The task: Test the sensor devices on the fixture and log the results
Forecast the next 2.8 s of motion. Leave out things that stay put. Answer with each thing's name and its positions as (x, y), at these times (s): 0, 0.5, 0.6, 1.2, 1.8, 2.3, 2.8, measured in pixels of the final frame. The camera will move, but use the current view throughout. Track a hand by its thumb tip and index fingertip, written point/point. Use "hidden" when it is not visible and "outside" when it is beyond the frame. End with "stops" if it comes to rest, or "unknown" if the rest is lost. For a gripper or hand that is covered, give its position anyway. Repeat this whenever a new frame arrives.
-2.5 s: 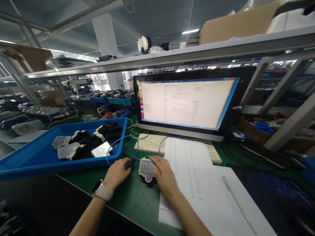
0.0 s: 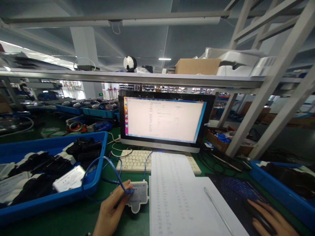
blue probe with cable: (122, 197) (121, 198) (121, 198) (109, 209) (114, 214) stops
white pen: (218, 210) (218, 210) (218, 210) (218, 210) (220, 212) (204, 209) (206, 217)
left hand: (127, 197)/(132, 187) (127, 196)/(132, 187) (127, 196)/(132, 187) (113, 209)/(114, 192) outside outside outside

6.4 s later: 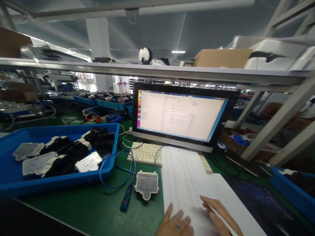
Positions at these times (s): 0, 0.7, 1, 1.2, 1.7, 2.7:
left hand: (194, 235)/(190, 229) outside/(198, 231) stops

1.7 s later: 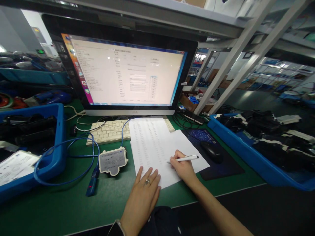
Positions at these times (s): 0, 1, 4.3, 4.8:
black and white sensor device with clear lid: hidden hidden (278, 144) (215, 147)
right hand: (172, 158)/(176, 164) (173, 157)/(177, 163) (279, 140)/(273, 138) unknown

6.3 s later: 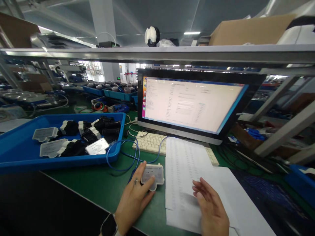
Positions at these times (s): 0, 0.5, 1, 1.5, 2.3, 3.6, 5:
right hand: (198, 192)/(199, 182) (186, 199)/(197, 222) (180, 201)/(190, 224) stops

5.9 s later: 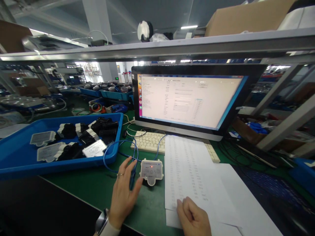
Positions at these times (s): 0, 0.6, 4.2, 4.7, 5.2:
blue probe with cable: (132, 180) (126, 174) (138, 171) (135, 175) (131, 179)
black computer mouse: (287, 212) (287, 212) (282, 211) (294, 217) (294, 221)
left hand: (138, 176)/(136, 163) (127, 177)/(129, 168) (144, 172)/(145, 163) unknown
right hand: (179, 200)/(189, 222) (179, 201)/(190, 221) (279, 213)/(277, 197) (283, 208)/(269, 200) (237, 226)/(244, 222)

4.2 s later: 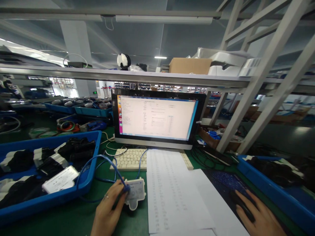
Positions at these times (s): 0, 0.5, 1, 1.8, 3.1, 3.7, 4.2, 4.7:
blue probe with cable: (119, 197) (115, 203) (111, 210) stops
white pen: hidden hidden hidden (203, 208) (206, 216) (214, 216) (212, 226) outside
black computer mouse: (242, 205) (247, 207) (246, 210) stops
right hand: (240, 207)/(237, 193) (240, 202)/(232, 197) (214, 232)/(218, 225) (185, 208)/(187, 209) (187, 208)/(194, 221) (191, 203)/(197, 216) unknown

